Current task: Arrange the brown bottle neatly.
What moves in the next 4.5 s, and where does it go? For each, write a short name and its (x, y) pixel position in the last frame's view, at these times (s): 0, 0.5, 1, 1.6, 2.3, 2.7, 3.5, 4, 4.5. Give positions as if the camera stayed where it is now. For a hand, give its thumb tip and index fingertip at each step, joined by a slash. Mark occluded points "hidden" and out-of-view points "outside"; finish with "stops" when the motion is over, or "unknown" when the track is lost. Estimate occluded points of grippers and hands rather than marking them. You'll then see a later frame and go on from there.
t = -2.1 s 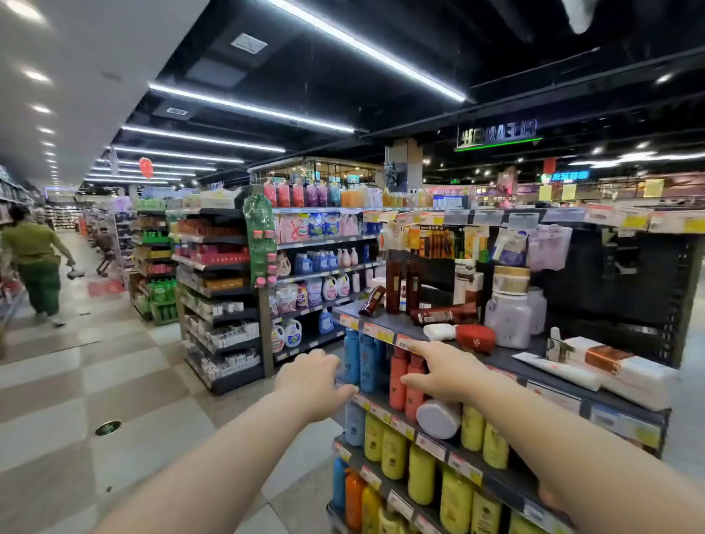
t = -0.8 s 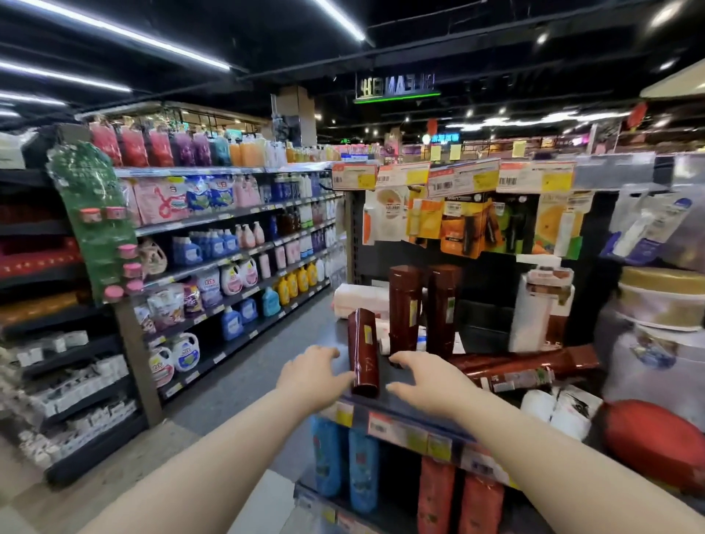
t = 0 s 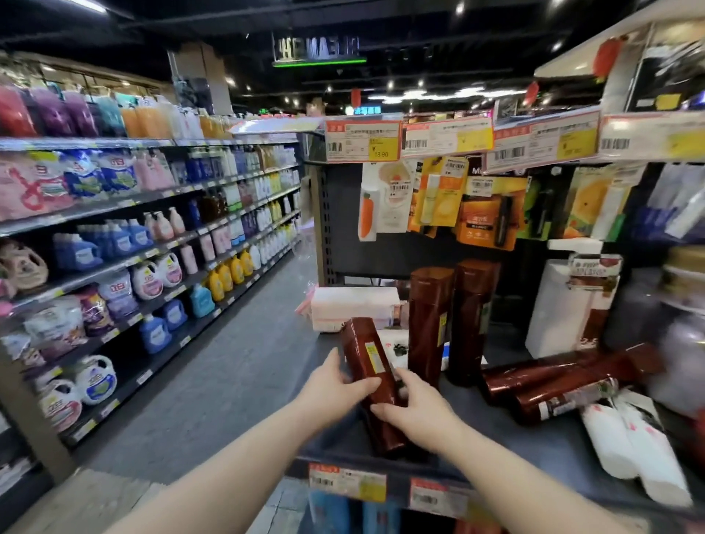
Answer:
brown bottle with yellow sticker: (372, 380) (411, 357) (415, 354) (414, 356) (410, 365) stops
brown bottle with green sticker: (587, 384) (587, 384) (587, 384) (587, 384) (587, 384) (587, 384) (587, 359) (525, 364) (511, 360)
left hand: (378, 377)/(349, 347) (413, 403)/(411, 357) (417, 406)/(410, 362) (420, 411)/(415, 373) (499, 455)/(496, 453) (583, 434)/(562, 386) (581, 379)/(558, 349) (511, 374)/(517, 359) (519, 396)/(518, 350)
right hand: (368, 403)/(377, 371) (395, 415)/(402, 374) (398, 413)/(403, 376) (398, 416)/(409, 377) (509, 448)/(510, 433) (628, 432)/(629, 420) (602, 370)/(598, 349) (520, 359)/(516, 320) (508, 373)/(493, 320)

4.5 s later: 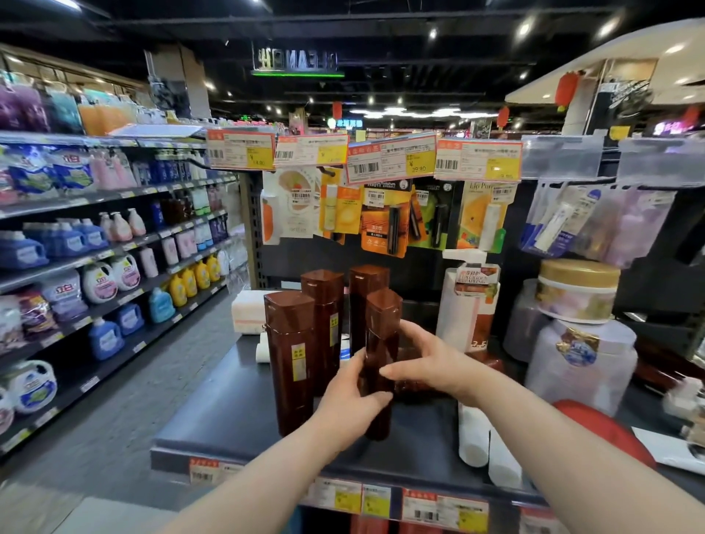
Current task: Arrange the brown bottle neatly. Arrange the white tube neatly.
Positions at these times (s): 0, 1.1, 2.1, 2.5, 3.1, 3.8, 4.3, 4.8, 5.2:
brown bottle with green sticker: (381, 358) (372, 343) (378, 357) (378, 357) (378, 357) (385, 294) (381, 293) (374, 304) (374, 304)
brown bottle with green sticker: (424, 385) (430, 378) (483, 347) (414, 367) (373, 378) (371, 362) stops
white tube with black print: (474, 435) (474, 435) (474, 435) (474, 435) (474, 435) (474, 435) (474, 435) (474, 435) (472, 412)
left hand: (392, 392)/(392, 349) (395, 391)/(345, 330) (489, 408)/(471, 373) (410, 432)/(393, 375) (388, 427)/(371, 390) (382, 413)/(356, 363) (384, 413)/(356, 365) (471, 418)/(459, 397) (488, 421)/(459, 423)
right hand: (376, 369)/(377, 322) (442, 393)/(434, 353) (487, 383)/(538, 269) (391, 404)/(393, 361) (406, 386)/(399, 368) (368, 377)/(368, 351) (366, 375)/(368, 349) (490, 376)/(485, 367) (491, 417)/(493, 405)

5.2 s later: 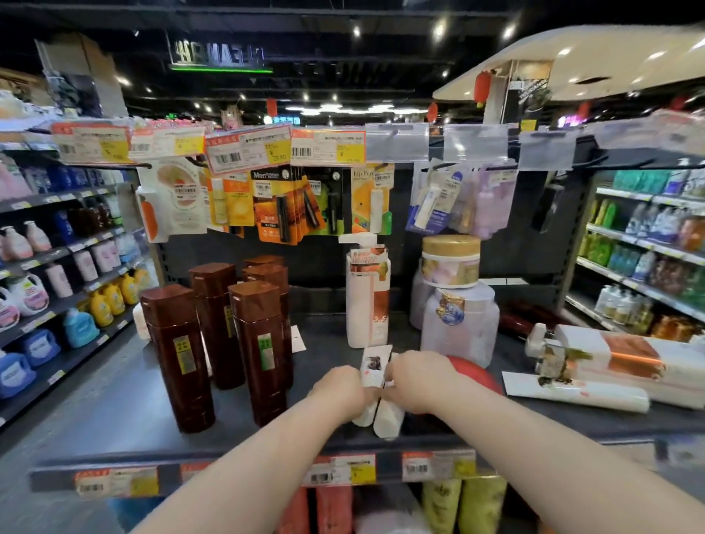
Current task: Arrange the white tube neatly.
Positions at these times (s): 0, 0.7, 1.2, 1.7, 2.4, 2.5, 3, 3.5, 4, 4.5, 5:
white tube with black print: (371, 380) (338, 384) (234, 384) outside outside outside (54, 375) (72, 374) (78, 374) stops
white tube with black print: (390, 407) (375, 392) (339, 344) outside (17, 372) (34, 373) (97, 372) (120, 374) (145, 376) (127, 368) (127, 368)
left hand: (382, 385)/(361, 392) (343, 392)/(327, 393) (325, 421)/(323, 364) outside (54, 392)/(30, 366) (76, 398)/(57, 371) (98, 432)/(102, 393) (105, 432)/(102, 396) (100, 431)/(98, 390) (34, 397)/(35, 378) outside
right hand: (381, 381)/(388, 370) (363, 377)/(381, 348) (375, 333)/(420, 260) outside (79, 384)/(91, 355) (88, 387)/(97, 361) (105, 421)/(121, 392) (113, 419)/(140, 382) (116, 420)/(169, 372) (1, 407)/outside outside

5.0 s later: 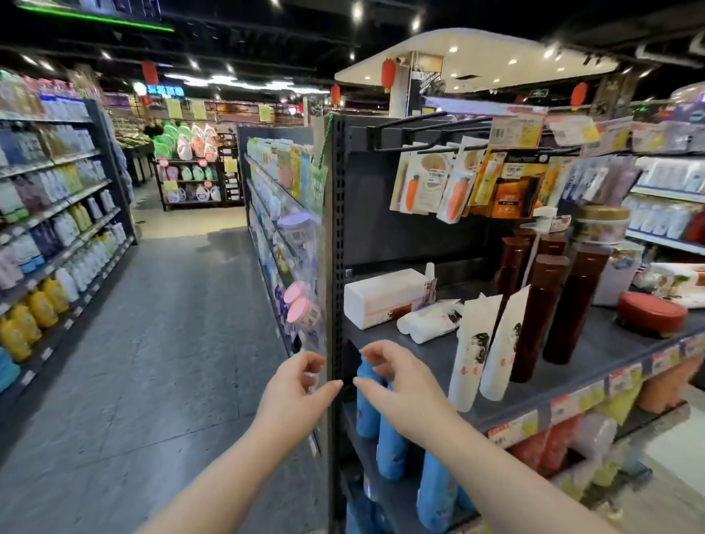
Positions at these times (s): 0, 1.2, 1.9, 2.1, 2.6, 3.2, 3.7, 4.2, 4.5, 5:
white tube with black print: (435, 325) (435, 306) (371, 278) (378, 270) (435, 289) (457, 314) (471, 318) (440, 295) (469, 320) (461, 303)
left hand: (339, 379)/(327, 362) (403, 292)/(405, 285) (392, 295)/(405, 292) (392, 295)/(404, 274) (452, 320)/(451, 290) (458, 356)/(472, 321) (477, 357)/(486, 321) (470, 350)/(476, 312) (479, 346)/(490, 320) (450, 318)/(463, 300)
right hand: (353, 377)/(354, 354) (423, 328)/(430, 315) (365, 318)/(372, 275) (368, 323)/(384, 286) (466, 283)/(456, 268) (504, 281)/(503, 280) (510, 280)/(508, 282) (463, 237)/(463, 236) (530, 269)/(517, 266) (480, 229)/(467, 223)

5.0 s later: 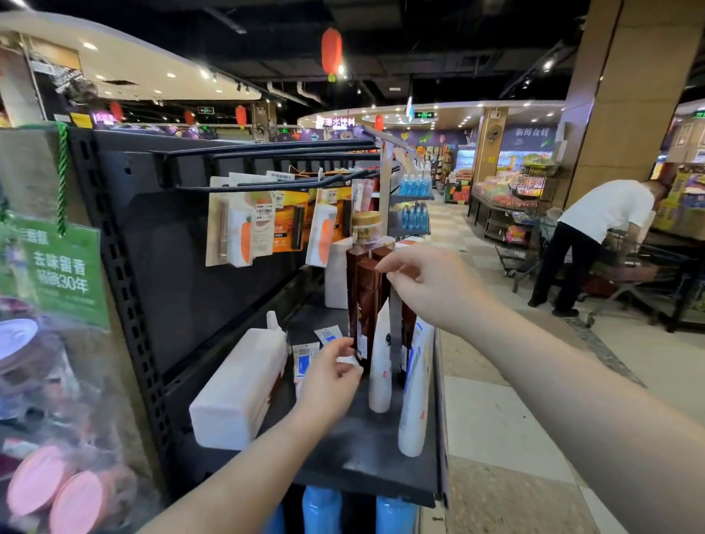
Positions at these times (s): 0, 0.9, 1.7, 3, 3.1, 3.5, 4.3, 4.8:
white tube with black print: (304, 366) (316, 361) (309, 329) (376, 385) (376, 386) (380, 386) stops
left hand: (357, 366)/(357, 340) (265, 367)/(262, 356) (322, 340)/(310, 320) (383, 424)/(380, 393) (384, 425)/(380, 392) (381, 433)/(379, 391) (268, 369)/(270, 338) (273, 374)/(282, 350)
right hand: (391, 268)/(368, 264) (331, 371)/(330, 375) (356, 342)/(340, 328) (420, 354)/(393, 336) (417, 351)/(397, 342) (428, 340)/(400, 336) (313, 372)/(322, 343) (328, 373)/(339, 357)

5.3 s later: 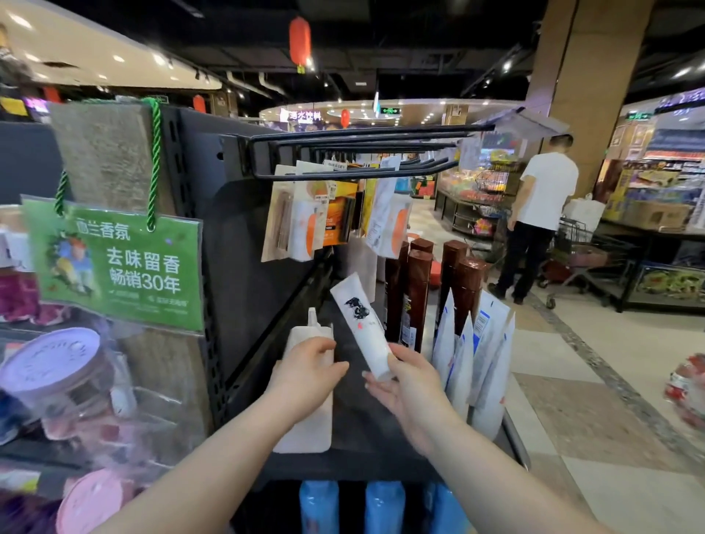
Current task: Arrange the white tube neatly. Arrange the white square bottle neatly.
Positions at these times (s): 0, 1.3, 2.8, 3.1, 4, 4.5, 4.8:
white tube with black print: (363, 325) (409, 360) (416, 369) stops
white square pump bottle: (306, 388) (306, 388) (306, 388) (307, 402) (293, 457) outside outside
left hand: (344, 358)/(336, 337) (440, 366)/(429, 343) (395, 404)/(403, 362) (318, 364)/(280, 346) (306, 529)/(274, 459) outside outside
right hand: (382, 357)/(378, 344) (542, 303)/(545, 305) (442, 281)/(427, 284) (376, 346)/(342, 335) (286, 403)/(295, 370) outside/(596, 434) outside

